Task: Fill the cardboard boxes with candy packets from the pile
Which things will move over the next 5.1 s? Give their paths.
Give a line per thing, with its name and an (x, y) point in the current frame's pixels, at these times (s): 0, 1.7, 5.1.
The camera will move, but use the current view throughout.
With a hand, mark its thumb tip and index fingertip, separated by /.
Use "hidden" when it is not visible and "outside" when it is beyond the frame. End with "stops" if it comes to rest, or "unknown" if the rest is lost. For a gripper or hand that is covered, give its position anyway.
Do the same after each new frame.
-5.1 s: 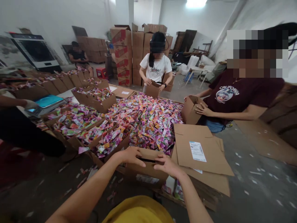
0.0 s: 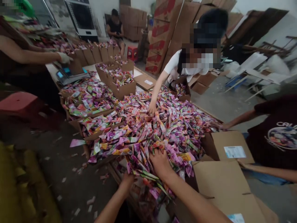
brown cardboard box with label: (145, 193) (141, 193) (94, 135)
bunch of colorful candy packets: (148, 166) (145, 156) hidden
left hand: (136, 169)/(137, 166) (138, 173)/(142, 175) unknown
right hand: (154, 159)/(148, 152) (143, 157)/(143, 138) outside

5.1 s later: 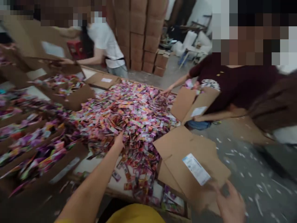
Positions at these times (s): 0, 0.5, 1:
brown cardboard box with label: (189, 164) (212, 176) (173, 211)
right hand: (214, 180)/(224, 180) (222, 175)/(224, 177) (184, 189)/(181, 175)

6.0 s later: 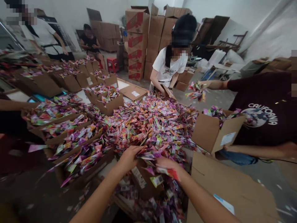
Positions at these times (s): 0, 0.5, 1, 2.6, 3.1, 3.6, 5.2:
brown cardboard box with label: (146, 180) (138, 188) (138, 188) (131, 181) (99, 179) (97, 176) (97, 176)
brown cardboard box with label: (227, 193) (227, 193) (227, 193) (227, 193) (227, 193) (227, 193) outside
bunch of colorful candy packets: hidden (137, 152) (139, 159) hidden (93, 181) (98, 173) (98, 173)
left hand: (138, 158)/(145, 146) (134, 169)/(137, 169) (130, 154)/(131, 145) (120, 166)/(124, 164) (83, 189)/(96, 182) (126, 201)/(125, 205) (136, 190)/(137, 168)

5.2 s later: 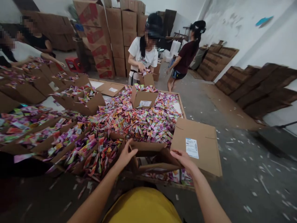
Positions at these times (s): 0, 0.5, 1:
brown cardboard box with label: (153, 160) (153, 157) (146, 157)
left hand: (136, 150)/(133, 140) (137, 153)/(138, 144) (140, 147)/(139, 146)

